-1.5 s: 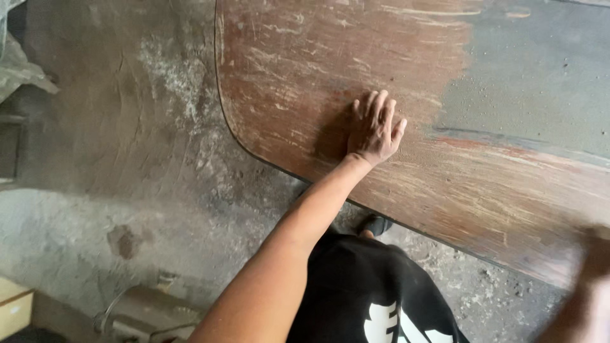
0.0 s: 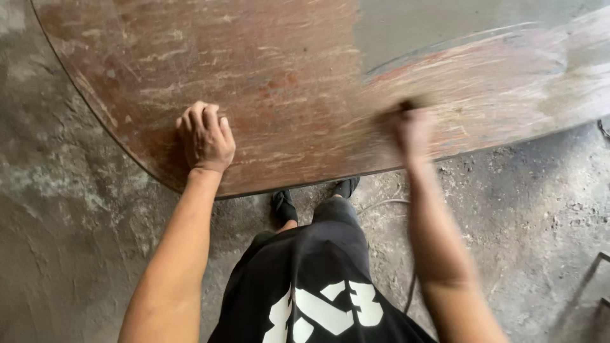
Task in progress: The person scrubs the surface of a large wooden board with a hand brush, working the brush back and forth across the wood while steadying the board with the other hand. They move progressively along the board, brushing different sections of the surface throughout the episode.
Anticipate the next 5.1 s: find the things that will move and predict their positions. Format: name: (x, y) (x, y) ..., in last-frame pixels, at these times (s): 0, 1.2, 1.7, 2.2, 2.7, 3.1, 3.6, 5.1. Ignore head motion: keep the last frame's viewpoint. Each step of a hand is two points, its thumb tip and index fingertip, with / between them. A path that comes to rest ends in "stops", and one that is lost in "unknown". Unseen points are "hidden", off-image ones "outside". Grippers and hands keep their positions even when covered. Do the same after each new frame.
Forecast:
wooden-handled scraper brush: (410, 107) (268, 144) (281, 104) (243, 107) (291, 108) (316, 109) (350, 95) (478, 158)
left hand: (228, 117)/(218, 104) (220, 108)/(207, 99) (225, 110)/(208, 101) (227, 111)/(210, 101) (227, 114)/(211, 105) (227, 114)/(210, 105) (224, 116)/(208, 108) (354, 169)/(340, 138)
right hand: (395, 102)/(389, 107) (284, 134)/(280, 129) (288, 92)/(286, 93) (267, 89)/(263, 90) (304, 91)/(296, 88) (318, 103)/(312, 104) (337, 94)/(330, 101) (450, 148)/(453, 147)

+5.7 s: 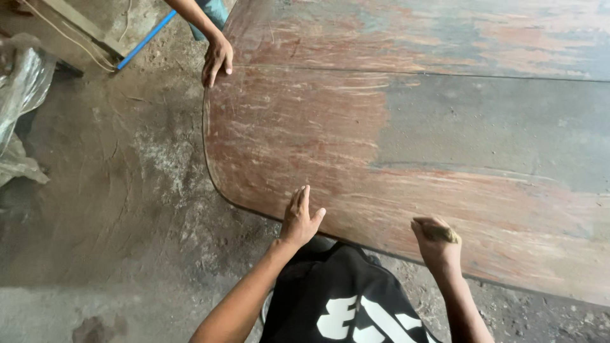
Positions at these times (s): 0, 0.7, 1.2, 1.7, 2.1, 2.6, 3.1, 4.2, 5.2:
wooden-handled scraper brush: (437, 231) (389, 210) (460, 193) (414, 189) (427, 194) (431, 186) (416, 179) (486, 186) (555, 192)
left hand: (324, 210)/(305, 184) (355, 143)/(345, 121) (343, 137)/(331, 115) (341, 135)/(329, 114) (341, 136)/(330, 114) (342, 135)/(333, 115) (344, 136)/(333, 115) (339, 137)/(329, 115) (338, 138)/(329, 117)
right hand: (414, 224)/(418, 221) (371, 199)/(373, 195) (460, 182)/(453, 198) (431, 184)/(420, 187) (428, 186)/(419, 194) (449, 185)/(439, 193) (428, 173)/(425, 184) (455, 181)/(448, 179) (502, 182)/(498, 189)

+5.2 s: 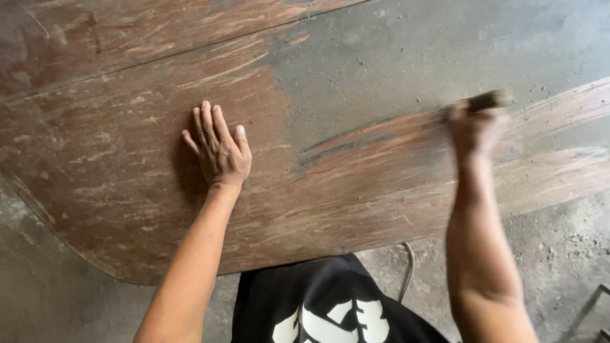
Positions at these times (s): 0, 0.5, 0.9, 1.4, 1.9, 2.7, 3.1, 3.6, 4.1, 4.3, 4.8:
wooden-handled scraper brush: (479, 102) (444, 107) (451, 96) (314, 144) (307, 155) (477, 129) (484, 116) (398, 130) (437, 173) (435, 149) (423, 149)
left hand: (240, 127)/(215, 105) (238, 126)/(212, 104) (240, 126)/(213, 104) (237, 127)/(209, 104) (233, 122)/(205, 99) (233, 122)/(205, 102) (242, 118)/(217, 96) (248, 169)/(229, 147) (229, 206)/(208, 190) (352, 221)/(345, 188) (147, 193)/(122, 180)
right hand: (428, 105)/(426, 114) (404, 109)/(399, 125) (431, 98)/(430, 106) (333, 131)/(331, 145) (326, 149)/(323, 145) (437, 131)/(435, 128) (452, 117)/(444, 119) (372, 142)/(375, 144) (404, 166)/(410, 163) (407, 146)/(410, 141) (393, 152)/(396, 152)

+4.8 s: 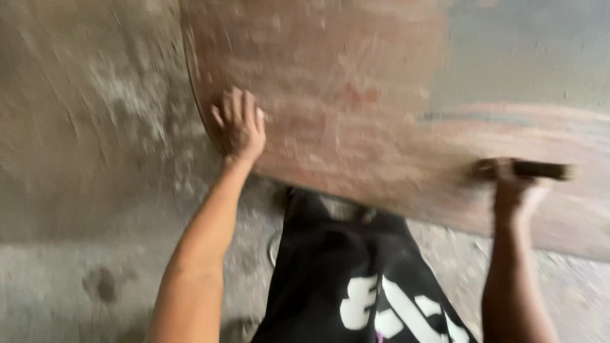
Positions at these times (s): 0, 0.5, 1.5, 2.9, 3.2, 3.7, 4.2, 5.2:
wooden-handled scraper brush: (527, 170) (454, 152) (390, 141) (374, 120) (331, 103) (371, 115) (435, 118) (415, 137)
left hand: (259, 102)/(245, 83) (285, 81)/(273, 58) (290, 90)/(275, 66) stops
right hand: (492, 163)/(495, 164) (409, 143)/(409, 140) (391, 135)/(390, 132) (377, 120)/(371, 127) (354, 105)/(348, 112) (374, 116)/(369, 122) (383, 108)/(376, 113) (410, 133)/(410, 134)

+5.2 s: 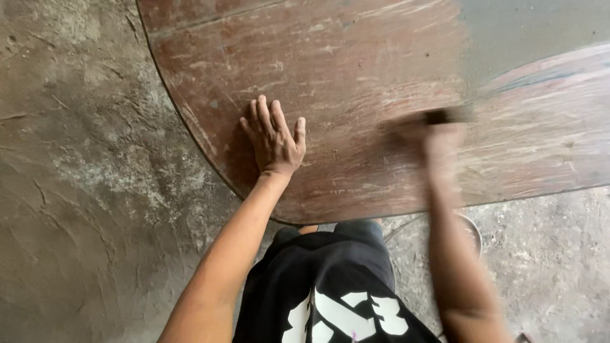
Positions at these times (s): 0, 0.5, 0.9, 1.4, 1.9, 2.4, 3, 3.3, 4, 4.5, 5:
wooden-handled scraper brush: (438, 116) (495, 141) (492, 148) (469, 160) (412, 176) outside (457, 95) outside outside outside outside
left hand: (301, 119)/(273, 100) (297, 117)/(268, 97) (300, 117)/(269, 97) (296, 114)/(265, 94) (288, 109)/(261, 91) (253, 107)/(235, 100) (352, 91)/(318, 84) (355, 96)/(320, 89) (350, 102)/(316, 97) (354, 101)/(319, 95) (356, 99)/(318, 93)
right hand: (433, 115)/(431, 114) (457, 144)/(460, 138) (457, 148)/(465, 141) (446, 155)/(453, 148) (408, 168)/(413, 169) (599, 130)/outside (446, 96)/(452, 97) outside (593, 60)/(589, 54) outside outside

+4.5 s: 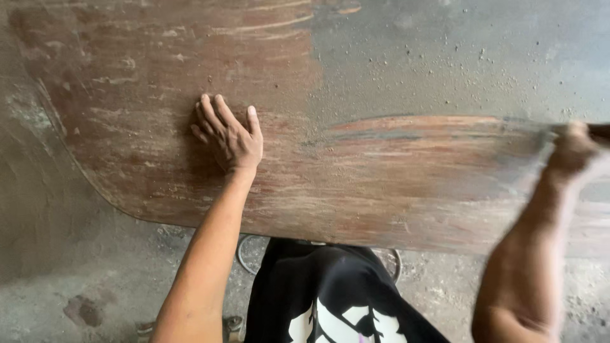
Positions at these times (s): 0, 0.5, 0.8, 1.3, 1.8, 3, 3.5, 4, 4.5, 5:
wooden-handled scraper brush: (589, 131) (558, 124) (357, 117) (414, 117) (463, 123) (326, 139) outside (507, 297) (505, 276) (554, 238)
left hand: (251, 109)/(216, 95) (252, 108)/(216, 93) (253, 106)/(215, 92) (255, 107)/(216, 92) (256, 107)/(216, 93) (246, 104)/(213, 90) (246, 85)/(219, 73) (279, 178)/(266, 160) (266, 195)/(254, 180) (358, 187)/(350, 170)
right hand: (555, 121)/(549, 119) (533, 117)/(518, 130) (361, 117)/(356, 128) (393, 119)/(387, 126) (412, 121)/(412, 133) (331, 134)/(329, 140) outside (480, 269)/(484, 269) (476, 255)/(480, 253) (521, 223)/(518, 223)

